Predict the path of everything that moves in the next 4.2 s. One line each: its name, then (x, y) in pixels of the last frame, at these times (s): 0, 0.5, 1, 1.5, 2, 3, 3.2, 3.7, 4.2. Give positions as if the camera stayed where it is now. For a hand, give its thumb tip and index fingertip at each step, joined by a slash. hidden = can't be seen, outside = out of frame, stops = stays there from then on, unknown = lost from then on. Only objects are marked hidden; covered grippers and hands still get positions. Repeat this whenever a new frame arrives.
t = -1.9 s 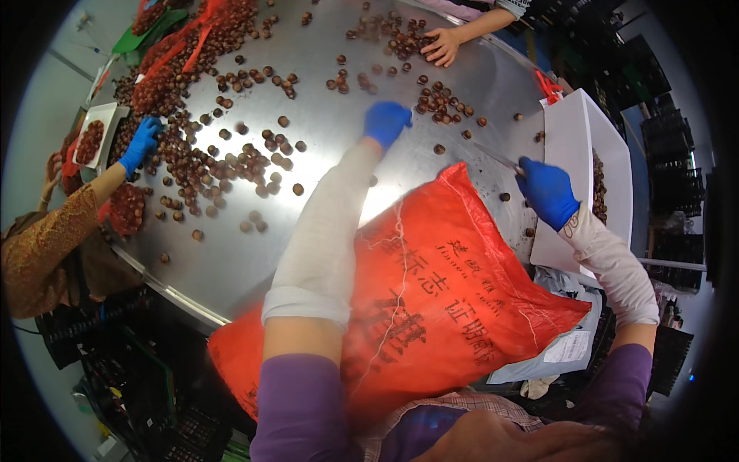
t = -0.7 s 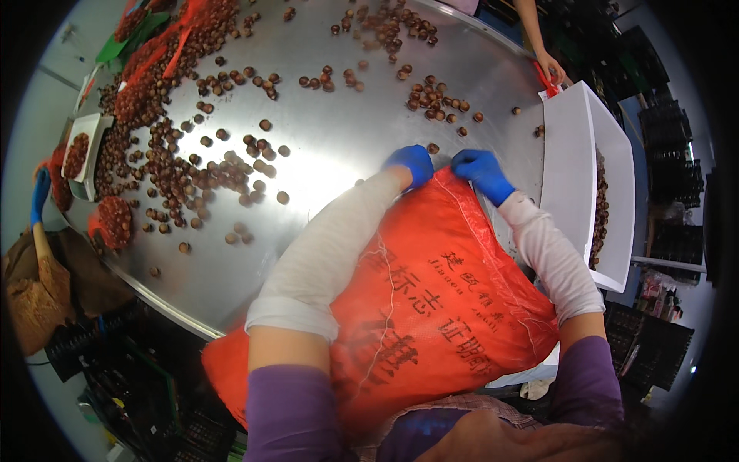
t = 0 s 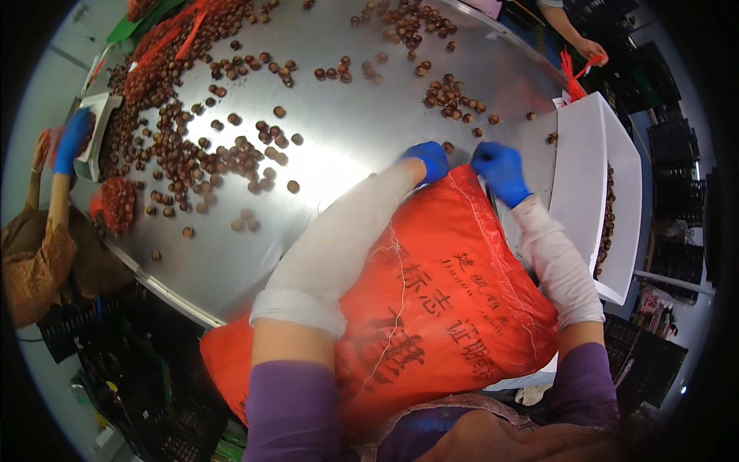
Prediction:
red woven sack: (413, 303) (414, 304) (417, 303) (417, 305) (419, 307) (420, 314) (413, 314) (420, 336) (431, 350)
knife with wooden handle: hidden hidden hidden hidden (492, 222) (492, 222) (492, 222) (590, 351) (540, 383)
left hand: (446, 164)/(437, 161) (442, 170)/(435, 162) (443, 180)/(434, 167) (451, 174)/(441, 168) (435, 158)/(440, 159) (512, 347)/(507, 352) (501, 343)/(499, 347) (511, 338)/(508, 342) (523, 345)/(517, 344)
right hand: (474, 160)/(473, 161) (451, 172)/(453, 170) (460, 170)/(458, 168) (459, 179)/(458, 178) (556, 272)/(554, 254) (502, 260)/(519, 243) (483, 231)/(491, 231) (574, 353)/(558, 344) (519, 382)/(521, 372)

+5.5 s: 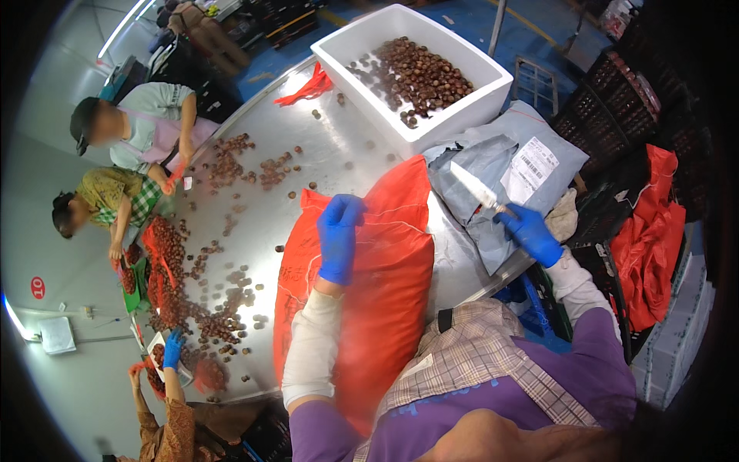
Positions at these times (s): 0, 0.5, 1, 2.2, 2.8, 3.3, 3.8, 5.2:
knife with wooden handle: (485, 194) (448, 235) (448, 235) (448, 235) (448, 235) (448, 235) hidden hidden
left hand: (359, 204)/(363, 209) (395, 219)/(392, 226) (383, 231)/(390, 229) (391, 230)/(395, 235) (398, 235)/(401, 230) (357, 220)/(358, 211) (309, 210)/(308, 211) (317, 215)/(315, 217)
right hand: (499, 217)/(497, 219) (441, 220)/(439, 209) (402, 226)/(400, 221) (414, 220)/(407, 208) (438, 190)/(438, 185) (444, 208)/(440, 209) (456, 243)/(452, 228) (327, 197)/(326, 192)

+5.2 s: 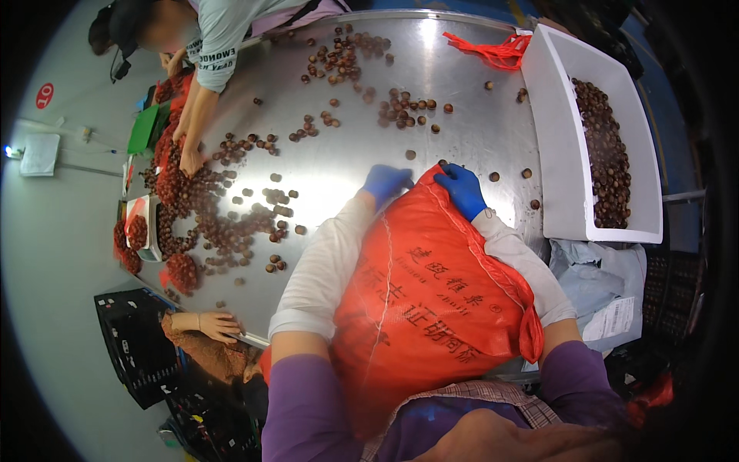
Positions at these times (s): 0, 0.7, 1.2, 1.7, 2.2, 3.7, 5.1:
right hand: (438, 180)/(438, 172) (438, 178)/(437, 174) (427, 225)/(420, 210) (419, 192)/(420, 188) (426, 182)/(429, 185) (427, 170)/(429, 166) (429, 182)/(432, 183)

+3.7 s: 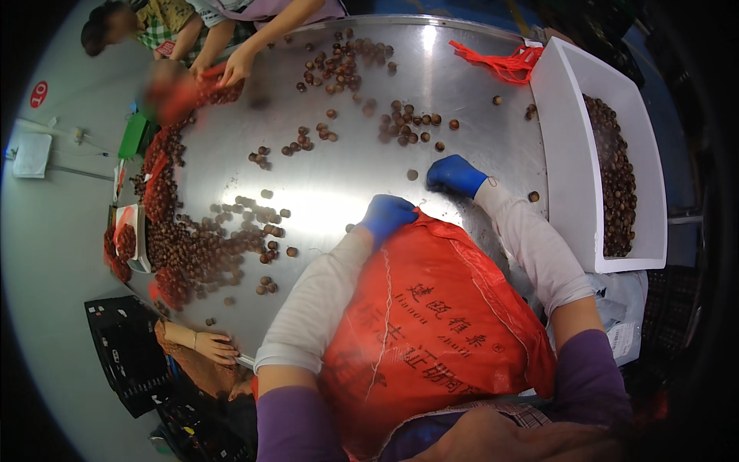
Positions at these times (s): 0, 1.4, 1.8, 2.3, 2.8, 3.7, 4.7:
red woven sack: (427, 323) (433, 322) (431, 319) (434, 320) (437, 319) (429, 330) (436, 349)
left hand: (412, 217)/(412, 211) (417, 202)/(417, 208) (418, 206)/(420, 206) (421, 202)/(419, 205) (419, 200)/(417, 202) (423, 206)/(430, 206) (442, 295)/(446, 271)
right hand: (429, 188)/(431, 184) (431, 203)/(434, 204) (431, 193)/(432, 192) (425, 197)/(428, 195) (438, 200)/(439, 200) (496, 276)/(490, 255) (555, 330)/(552, 320)

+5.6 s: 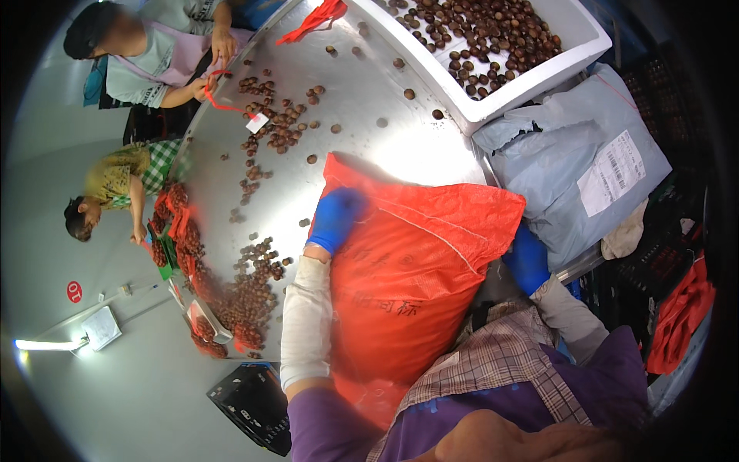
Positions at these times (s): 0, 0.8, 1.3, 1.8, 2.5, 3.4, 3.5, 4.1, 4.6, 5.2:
knife with wooden handle: hidden (482, 202) (426, 194) (404, 179) (435, 167) (436, 198) (436, 198) (426, 196) (428, 206) (402, 195)
left hand: (367, 198)/(365, 200) (358, 203)/(359, 200) (365, 202)/(371, 193) (371, 201)/(373, 197) (378, 212)/(378, 206) (371, 207)/(374, 205) (376, 210)/(377, 207) (375, 210)/(373, 208) (377, 210)/(376, 207) (369, 193)/(373, 188)
right hand: (505, 247)/(513, 217) (502, 221)/(501, 209) (453, 200)/(453, 188) (427, 173)/(429, 166) (461, 180)/(466, 171) (459, 203)/(473, 200) (459, 199)/(475, 200) (448, 208)/(454, 199) (444, 219)/(452, 210) (422, 206)/(424, 197)

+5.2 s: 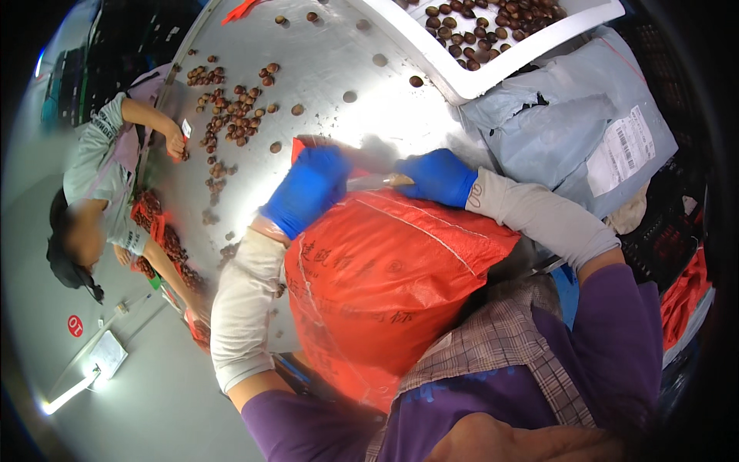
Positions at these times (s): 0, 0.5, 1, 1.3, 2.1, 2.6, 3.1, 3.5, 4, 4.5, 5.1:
red woven sack: (381, 283) (382, 270) (381, 272) (382, 272) (387, 269) stops
knife with wooden handle: (381, 181) (361, 156) (347, 157) (396, 133) (352, 151) stops
left hand: (343, 184)/(347, 179) (281, 180)/(277, 186) (351, 194)/(350, 169) (351, 224)/(357, 208) (350, 235)/(358, 227) (363, 237)/(375, 219) (361, 248)/(370, 245) (360, 249)/(368, 246) (355, 240)/(366, 221) (361, 247)/(368, 236) (363, 248)/(370, 240)
right hand: (405, 188)/(406, 177) (394, 175)/(393, 160) (371, 185)/(379, 171) (420, 154)/(420, 140) (371, 217)/(373, 212) (390, 205)/(386, 198) (375, 210)/(379, 206) (377, 207)/(378, 201) (390, 205)/(389, 206) (385, 214)/(383, 209) (373, 195)/(380, 195)

